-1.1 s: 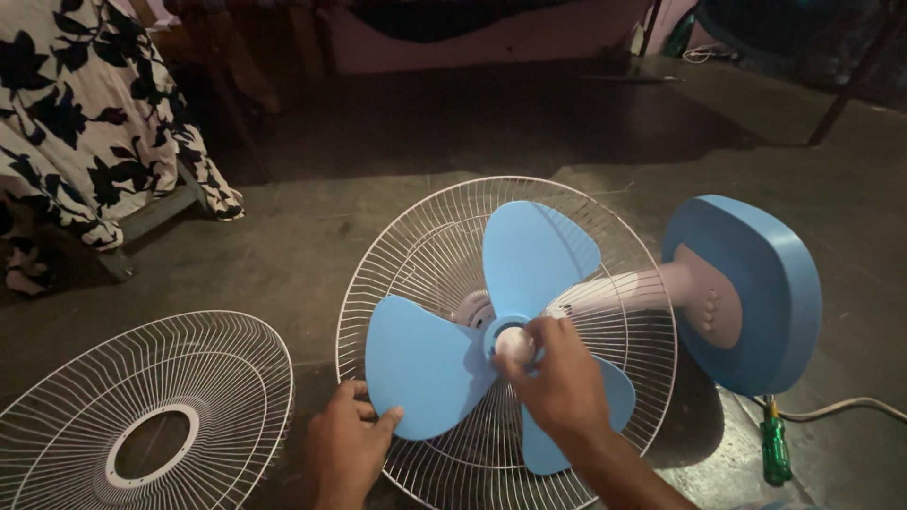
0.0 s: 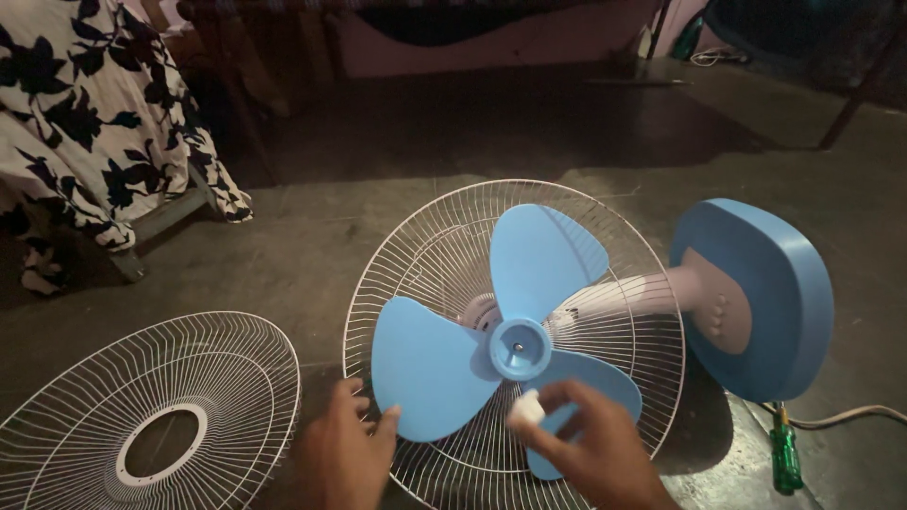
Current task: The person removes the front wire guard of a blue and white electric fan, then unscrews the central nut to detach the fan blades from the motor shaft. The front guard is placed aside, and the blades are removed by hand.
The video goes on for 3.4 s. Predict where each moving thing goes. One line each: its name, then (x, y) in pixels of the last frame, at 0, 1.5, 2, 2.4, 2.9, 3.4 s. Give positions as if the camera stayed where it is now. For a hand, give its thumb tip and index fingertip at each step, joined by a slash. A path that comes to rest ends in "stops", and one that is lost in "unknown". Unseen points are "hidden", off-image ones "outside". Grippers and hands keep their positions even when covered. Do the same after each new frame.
white plastic blade nut: (527, 411) (685, 414) outside outside outside outside
left hand: (398, 412)/(358, 379) (618, 415)/(627, 414) (621, 486)/(605, 465) (490, 466)/(474, 464) (478, 441)/(470, 440) (519, 396)/(502, 390)
right hand: (514, 421)/(533, 406) (650, 430)/(653, 385) (880, 449)/outside (885, 482)/(898, 500) (896, 449)/outside (532, 334)/(535, 296)

